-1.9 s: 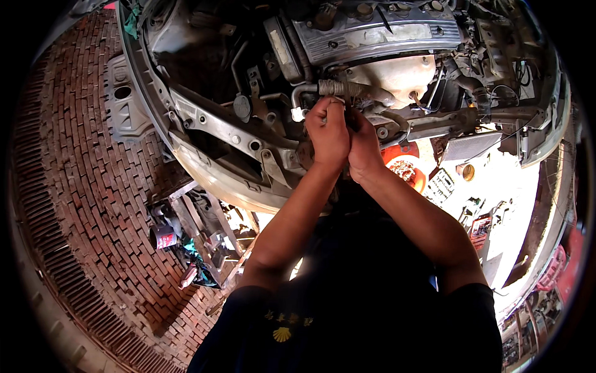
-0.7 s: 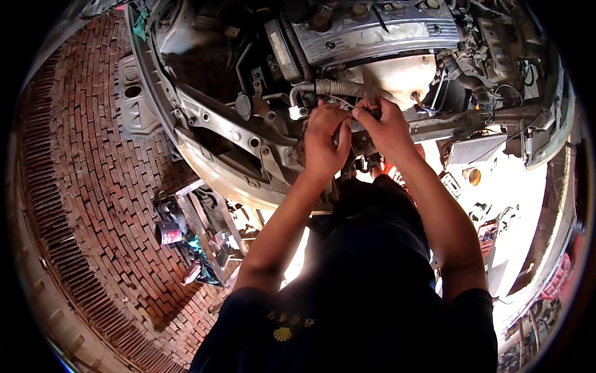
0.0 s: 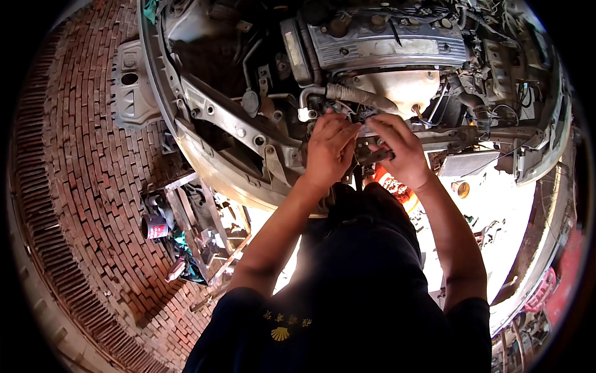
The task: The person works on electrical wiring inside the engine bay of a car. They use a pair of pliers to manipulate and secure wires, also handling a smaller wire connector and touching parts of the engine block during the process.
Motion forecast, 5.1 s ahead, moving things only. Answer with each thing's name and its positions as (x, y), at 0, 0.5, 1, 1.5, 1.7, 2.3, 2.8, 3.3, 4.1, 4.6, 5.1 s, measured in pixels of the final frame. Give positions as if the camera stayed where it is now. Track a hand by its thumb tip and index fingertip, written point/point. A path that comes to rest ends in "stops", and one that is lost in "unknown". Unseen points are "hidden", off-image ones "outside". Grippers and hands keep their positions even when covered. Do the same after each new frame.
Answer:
red and black handled pliers: (380, 154) (396, 141) (414, 171) (370, 186) (372, 189) (432, 147) (395, 146) (388, 129) (385, 127) (369, 54) (356, 44)
small black connector with colored wires: hidden hidden hidden hidden hidden (412, 136) (371, 139) (366, 133) stops
gray sleeved wiring harness: (343, 112) (345, 116) (347, 120) (354, 121) (351, 122) (332, 122) (333, 129) (335, 128) (335, 132) (335, 140) (337, 140)
left hand: (353, 135)/(359, 126) (350, 138)/(359, 127) (347, 140)/(354, 131) (351, 134)/(356, 126) (347, 136)/(353, 127) (341, 119)/(345, 112) (346, 123)/(347, 122) (348, 122)/(348, 121) (348, 128)/(347, 128) (347, 134)/(346, 132) (347, 134)/(345, 130)
right hand: (374, 146)/(370, 127) (381, 138)/(377, 143) (404, 164)/(401, 164) (362, 170)/(360, 164) (361, 181)/(359, 177) (418, 139)/(420, 130) (381, 153)/(382, 149) (375, 144)/(379, 145) (376, 141)/(379, 140) (366, 75)/(376, 47) (362, 87)/(360, 68)

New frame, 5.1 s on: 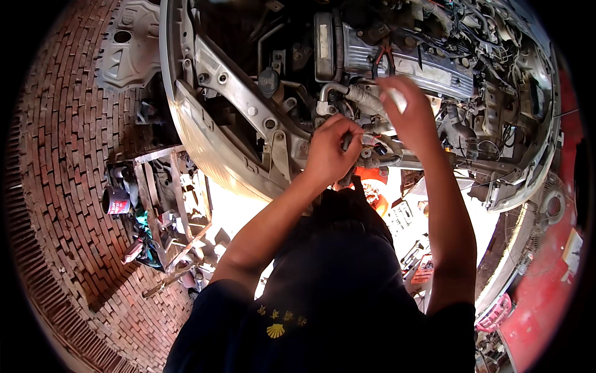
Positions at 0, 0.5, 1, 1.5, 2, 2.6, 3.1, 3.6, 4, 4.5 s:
small black connector with colored wires: (374, 143) (368, 143) (365, 150) (366, 150) (368, 150) (365, 153) stops
gray sleeved wiring harness: (346, 141) (351, 147) (355, 151) stops
left hand: (357, 137)/(356, 133) (360, 142)/(359, 137) (356, 146)/(359, 140) (356, 149)/(360, 142) (357, 149)/(361, 142) (357, 152)/(360, 144) (361, 151)/(359, 146) (353, 152)/(357, 146) stops
right hand: (384, 97)/(386, 79) (371, 140)/(375, 134) (370, 141)/(365, 145) (374, 147)/(376, 142) (375, 140)/(372, 144) (372, 153)/(376, 151) (368, 149)/(373, 149) (369, 143)/(368, 150) (371, 152)/(373, 147) (369, 147)/(366, 150)

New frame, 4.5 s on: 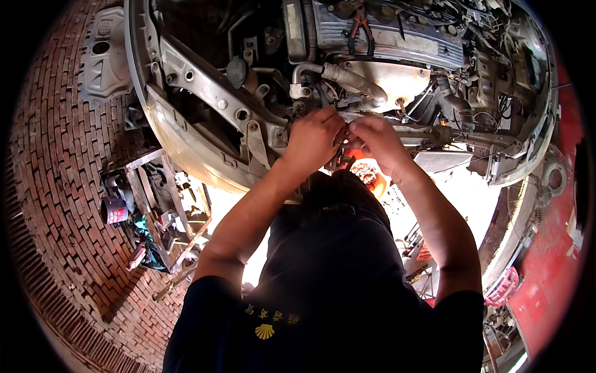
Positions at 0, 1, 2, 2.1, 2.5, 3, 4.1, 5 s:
small black connector with colored wires: (348, 133) (350, 133) (348, 119) (349, 119) (348, 118) (349, 123) (361, 140) (351, 123)
gray sleeved wiring harness: (339, 136) (337, 135) (327, 120) (329, 120) stops
left hand: (335, 134)/(338, 128) (336, 134)/(339, 128) (339, 120)/(340, 106) (343, 118)/(342, 102) (340, 116)/(343, 108) (341, 119)/(342, 112) (337, 126)/(343, 117) (343, 123)/(342, 118)
right hand: (353, 127)/(352, 130) (361, 127)/(361, 121) (354, 120)/(355, 117) (355, 120)/(356, 117) (353, 120)/(352, 112) (356, 117)/(354, 111) (352, 112)/(349, 115) (355, 120)/(354, 117)

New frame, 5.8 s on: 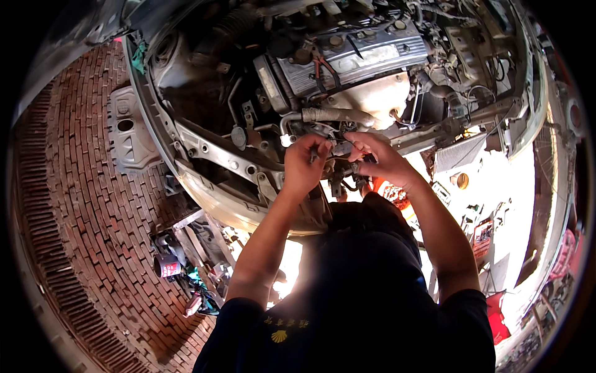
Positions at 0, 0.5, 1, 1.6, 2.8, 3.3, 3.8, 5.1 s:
small black connector with colored wires: (359, 157) (350, 151) hidden hidden (363, 183) (370, 192) (371, 177) (364, 183)
gray sleeved wiring harness: (317, 152) (302, 150) hidden hidden (321, 137) (321, 137) (330, 147) (330, 146)
left hand: (328, 146)/(325, 148) (315, 151)/(314, 149) (325, 151)/(324, 149) (340, 139)/(337, 135) (309, 227)/(301, 211) (339, 200)/(336, 186) (339, 160)/(326, 140) (306, 137)/(320, 131)
right hand: (355, 169)/(347, 137) (349, 159)/(348, 149) (355, 161)/(353, 154) (369, 131)/(362, 123) (376, 145)/(370, 149) (382, 161)/(373, 166) (382, 160)/(372, 162) (394, 160)/(380, 171)

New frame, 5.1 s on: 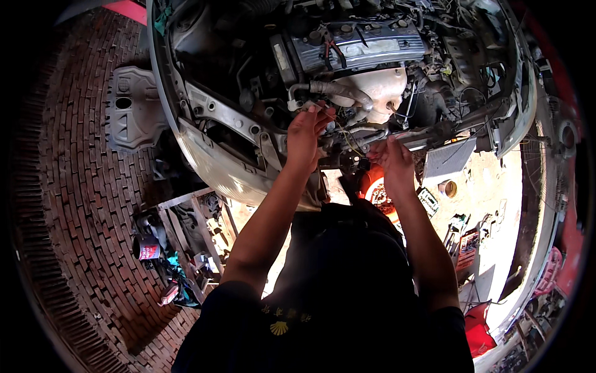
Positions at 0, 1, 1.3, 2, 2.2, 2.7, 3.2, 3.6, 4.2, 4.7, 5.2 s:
red and black handled pliers: (332, 48) (332, 48) (332, 48) (332, 48) (332, 47) (381, 153) (357, 164) (345, 158) (348, 157) (357, 182) (401, 173)
small black connector with colored wires: (365, 151) (384, 132) (378, 136) (373, 141) stops
left hand: (312, 107)/(324, 105) (326, 139)/(330, 128) (327, 145)/(331, 134) (331, 151)/(333, 141) (332, 150)/(334, 142) (333, 155)/(329, 145) (333, 155)/(327, 148) (334, 155)/(326, 148) (334, 156)/(327, 149) (283, 220)/(279, 209) (329, 163)/(320, 141)
right hand: (392, 137)/(378, 146) (417, 124)/(405, 129) (399, 132)/(390, 137) (326, 68)/(335, 42) (330, 63)/(339, 40) (383, 170)/(378, 157) (366, 184)/(362, 181) (354, 176)/(350, 178) (352, 165)/(351, 160) (373, 201)/(359, 192) (404, 203)/(391, 198)

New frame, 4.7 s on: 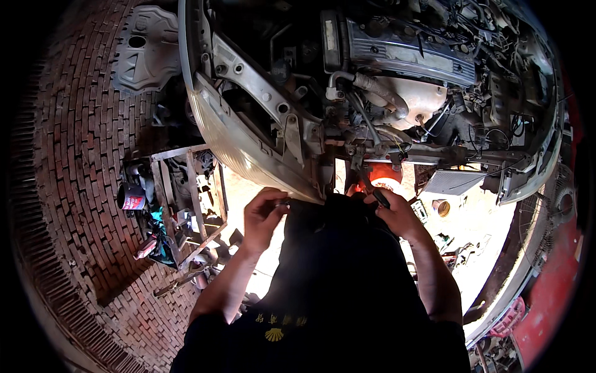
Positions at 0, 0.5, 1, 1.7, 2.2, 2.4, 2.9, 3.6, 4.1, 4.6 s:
red and black handled pliers: (372, 189) (423, 202) (424, 145) (383, 126) (400, 131) (397, 125) (399, 110) (380, 135) (377, 133) (371, 135)
small black connector with colored wires: (398, 150) (398, 150) (389, 138) (364, 131) (369, 133) (369, 130) (369, 124) (358, 139) (360, 139) hidden
gray sleeved wiring harness: (367, 121) (367, 121) (364, 110) (356, 110) (355, 113) (354, 112) (354, 112) (353, 115) (357, 117) (361, 118)
left hand: (287, 208)/(286, 196) (350, 163)/(347, 137) (368, 120)/(366, 116) (358, 120)/(347, 100) (360, 122)/(346, 96) (360, 124)/(346, 97) (365, 123)/(345, 97) (362, 124)/(345, 97) (368, 124)/(352, 101) (352, 107)/(360, 121)
right hand: (381, 211)/(370, 198) (415, 229)/(405, 221) (406, 163)/(411, 156) (370, 144)/(380, 142) (382, 136)/(379, 139) (375, 133)/(379, 133) (383, 122)/(387, 121) (375, 151)/(379, 153) (372, 142)/(380, 144) (371, 139)/(371, 140)

